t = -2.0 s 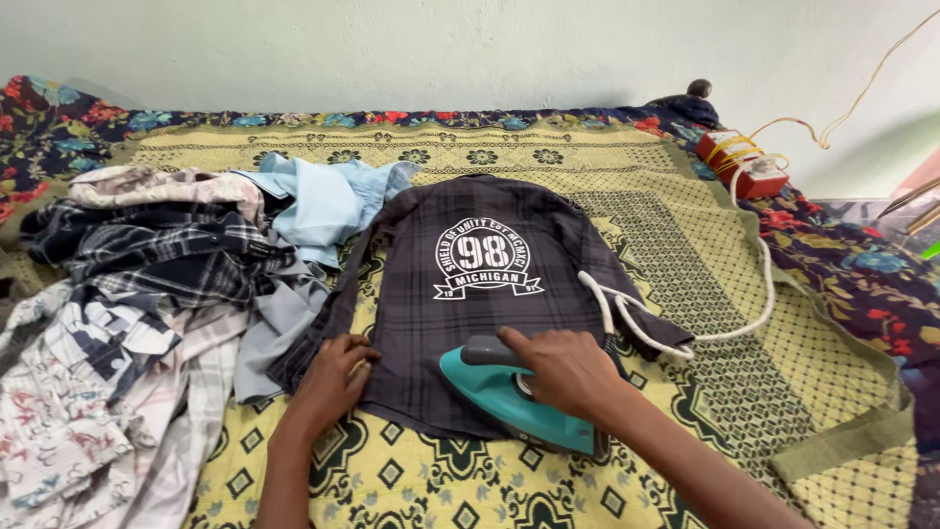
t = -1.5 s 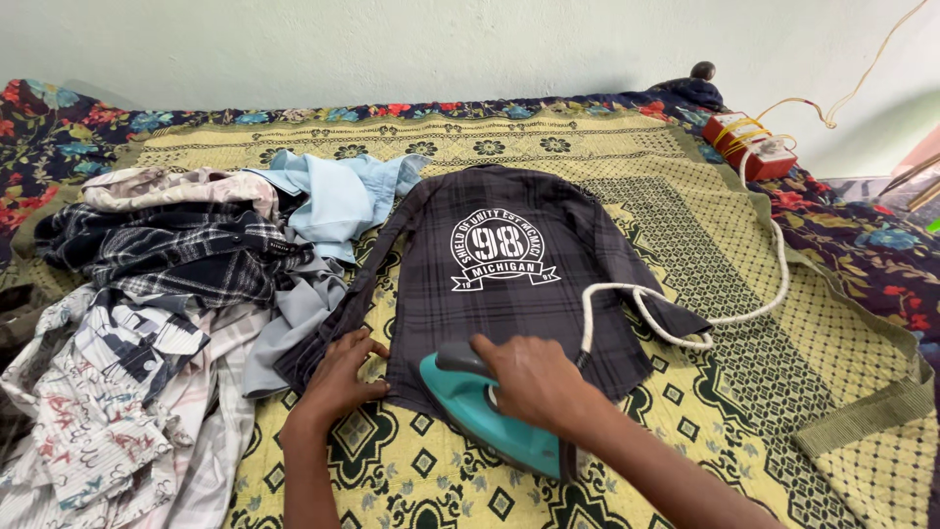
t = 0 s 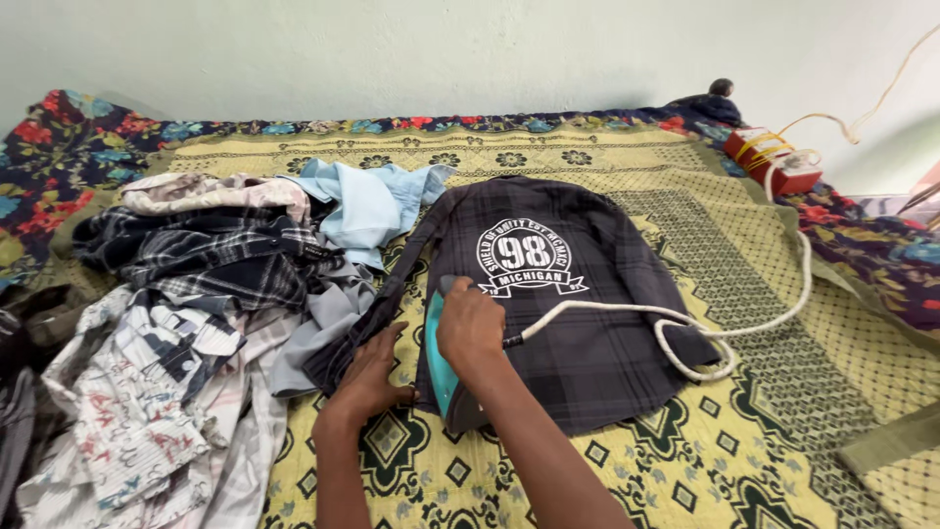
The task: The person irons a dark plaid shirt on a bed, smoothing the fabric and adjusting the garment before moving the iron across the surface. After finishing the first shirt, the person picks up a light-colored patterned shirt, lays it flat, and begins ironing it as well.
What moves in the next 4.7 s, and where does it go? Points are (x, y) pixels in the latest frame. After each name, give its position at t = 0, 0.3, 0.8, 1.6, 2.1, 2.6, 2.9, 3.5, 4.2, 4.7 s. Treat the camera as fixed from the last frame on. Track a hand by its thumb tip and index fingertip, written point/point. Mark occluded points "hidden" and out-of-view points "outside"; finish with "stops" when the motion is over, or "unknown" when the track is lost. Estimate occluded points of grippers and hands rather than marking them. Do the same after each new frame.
teal and grey clothes iron: (455, 360) (462, 410) (490, 400) (647, 386) (569, 418) (643, 412) (539, 436) (708, 376) (521, 406) (656, 373)
left hand: (415, 400)/(401, 323) (414, 400)/(401, 323) (413, 398)/(401, 324) (408, 394)/(437, 360) (450, 375)/(422, 369) (446, 383)/(414, 369) (447, 384)/(413, 372) (473, 392)/(459, 365) (419, 329)/(422, 328) (534, 379)/(514, 330)
right hand: (455, 319)/(470, 280) (466, 366)/(475, 319) (489, 360)/(489, 317) (652, 382)/(612, 332) (591, 400)/(550, 372) (664, 403)/(619, 366) (553, 417)/(510, 390) (724, 370)/(681, 327) (533, 380)/(510, 357) (669, 356)/(658, 327)

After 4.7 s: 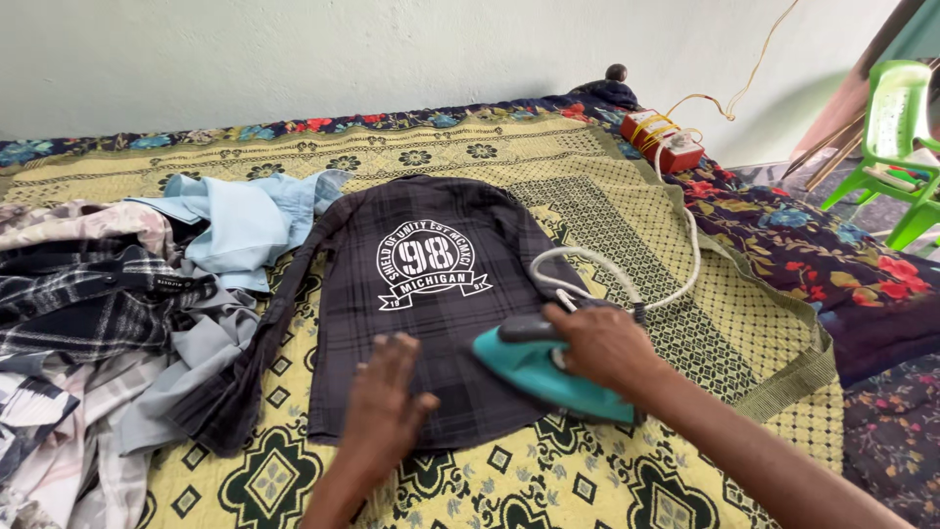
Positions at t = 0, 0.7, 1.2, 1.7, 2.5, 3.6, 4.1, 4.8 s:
teal and grey clothes iron: (555, 367) (560, 330) (659, 278) (661, 298) (646, 297) (646, 297) (642, 301) (383, 336)
dark plaid shirt with white 98 Michigan print: (433, 312) (433, 312) (433, 312) (442, 305) (434, 388) (429, 364) (433, 365) (429, 376)
left hand: (431, 393)/(408, 344) (463, 430)/(467, 394) (453, 413)/(468, 388) (445, 413)/(459, 390) (484, 499)/(476, 498) (334, 315)/(322, 301) (309, 333)/(293, 343) (297, 334)/(299, 326)
right hand: (565, 349)/(553, 321) (575, 301)/(571, 278) (679, 258)/(685, 234) (623, 325)/(600, 287) (540, 361)/(548, 334) (604, 333)/(600, 316) (618, 266)/(635, 227) (356, 287)/(347, 257)

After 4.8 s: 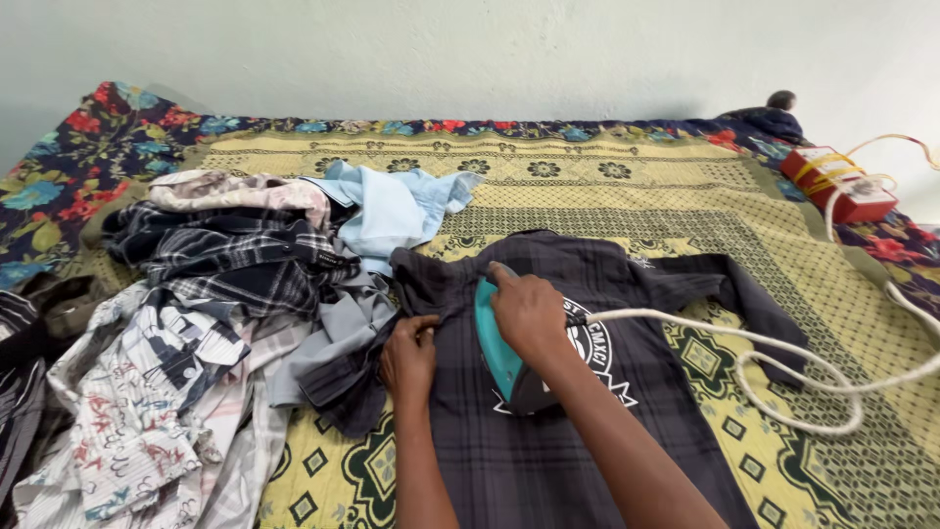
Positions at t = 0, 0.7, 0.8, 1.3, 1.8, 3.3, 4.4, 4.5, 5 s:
teal and grey clothes iron: (510, 345) (474, 341) (469, 349) (470, 348) (545, 382) (639, 392) (651, 326) (663, 339) (667, 313)
left hand: (428, 326)/(430, 319) (429, 328)/(434, 308) (424, 324)/(431, 306) (400, 312)/(409, 304) (430, 317)/(413, 299) (542, 355)/(532, 324) (543, 353)/(534, 329) (540, 351)/(533, 329) (496, 318)/(496, 308)
right hand: (496, 293)/(492, 263) (467, 283)/(469, 263) (462, 297)/(464, 269) (459, 284)/(461, 283) (524, 329)/(524, 294) (624, 348)/(623, 303) (657, 302)/(640, 254) (674, 324)/(648, 268) (676, 282)/(664, 266)

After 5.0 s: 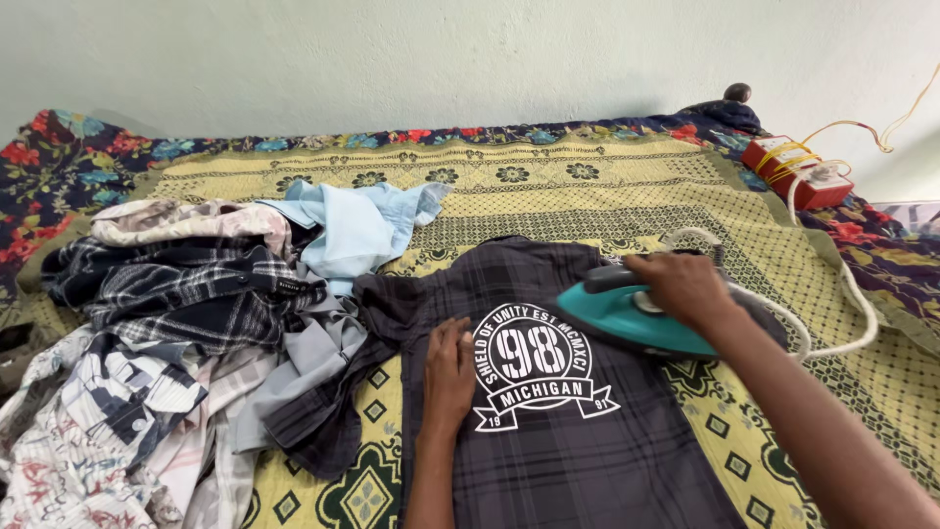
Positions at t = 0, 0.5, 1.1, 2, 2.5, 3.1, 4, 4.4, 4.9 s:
teal and grey clothes iron: (639, 312) (804, 332) (807, 386) (807, 386) (807, 386) (807, 386) (807, 386) (817, 381) (628, 340)
dark plaid shirt with white 98 Michigan print: (536, 397) (536, 397) (530, 404) (530, 390) (540, 397) (555, 398) stops
left hand: (467, 331)/(468, 321) (470, 336)/(469, 328) (416, 372)/(393, 352) (424, 310)/(417, 306) (412, 308)/(411, 295) (507, 333)/(474, 298) (538, 349)/(512, 306) (551, 362)/(541, 335) (533, 350)/(537, 336)
right hand: (645, 279)/(633, 264) (824, 306)/(800, 282) (636, 380)/(658, 355) (509, 366)/(514, 322) (560, 317)/(573, 287) (527, 331)/(545, 293) (733, 409)/(731, 369) (784, 305)/(817, 270) (590, 277)/(593, 262)

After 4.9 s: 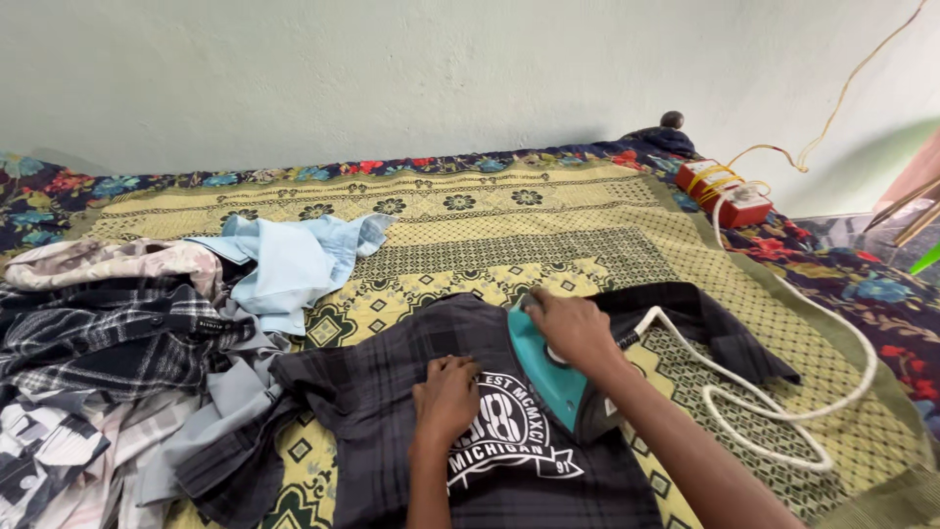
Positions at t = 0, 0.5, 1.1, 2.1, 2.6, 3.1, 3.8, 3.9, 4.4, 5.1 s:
teal and grey clothes iron: (561, 367) (543, 347) (530, 316) (552, 357) (540, 329) (474, 353) (401, 387) (403, 394) (387, 351) (387, 385)
left hand: (473, 379)/(479, 364) (473, 392)/(485, 378) (472, 391)/(481, 376) (477, 396)/(487, 379) (487, 408)/(494, 400) (318, 378)/(332, 354) (323, 376)/(332, 360) (321, 377)/(330, 361) (324, 359)/(323, 348) (316, 362)/(324, 349)
right hand: (526, 304)/(532, 289) (520, 286)/(528, 276) (509, 255)/(521, 248) (520, 290)/(532, 275) (516, 269)/(527, 259) (431, 288)/(438, 271) (365, 316)/(387, 292) (365, 323)/(388, 296) (371, 277)/(385, 272) (363, 307)/(385, 294)

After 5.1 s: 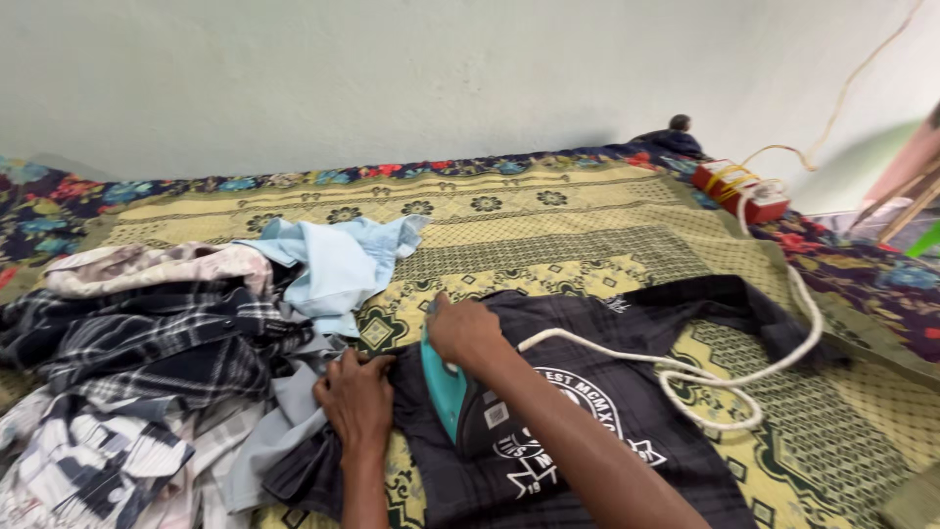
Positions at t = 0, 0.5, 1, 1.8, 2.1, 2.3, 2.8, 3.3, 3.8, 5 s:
teal and grey clothes iron: (463, 389) (460, 385) (444, 368) (449, 399) (443, 414) (437, 435) (447, 383) (443, 430) (436, 360) (560, 346)
dark plaid shirt with white 98 Michigan print: (576, 411) (576, 411) (576, 411) (558, 427) (551, 427) (543, 429) (549, 405) stops
left hand: (383, 371)/(389, 358) (373, 362)/(376, 350) (416, 434)/(386, 462) (424, 502)/(407, 513) (417, 510)/(406, 511) (410, 511)/(399, 513) (394, 425)/(401, 408) (380, 413)/(385, 406) (387, 415)/(380, 415) (481, 383)/(440, 354)
right hand: (429, 316)/(444, 302) (422, 322)/(436, 305) (422, 309)/(424, 289) (432, 328)/(439, 305) (426, 347)/(436, 318) (418, 362)/(434, 331) (430, 318)/(437, 298) (422, 355)/(433, 336) (417, 299)/(413, 287) (562, 309)/(556, 303)

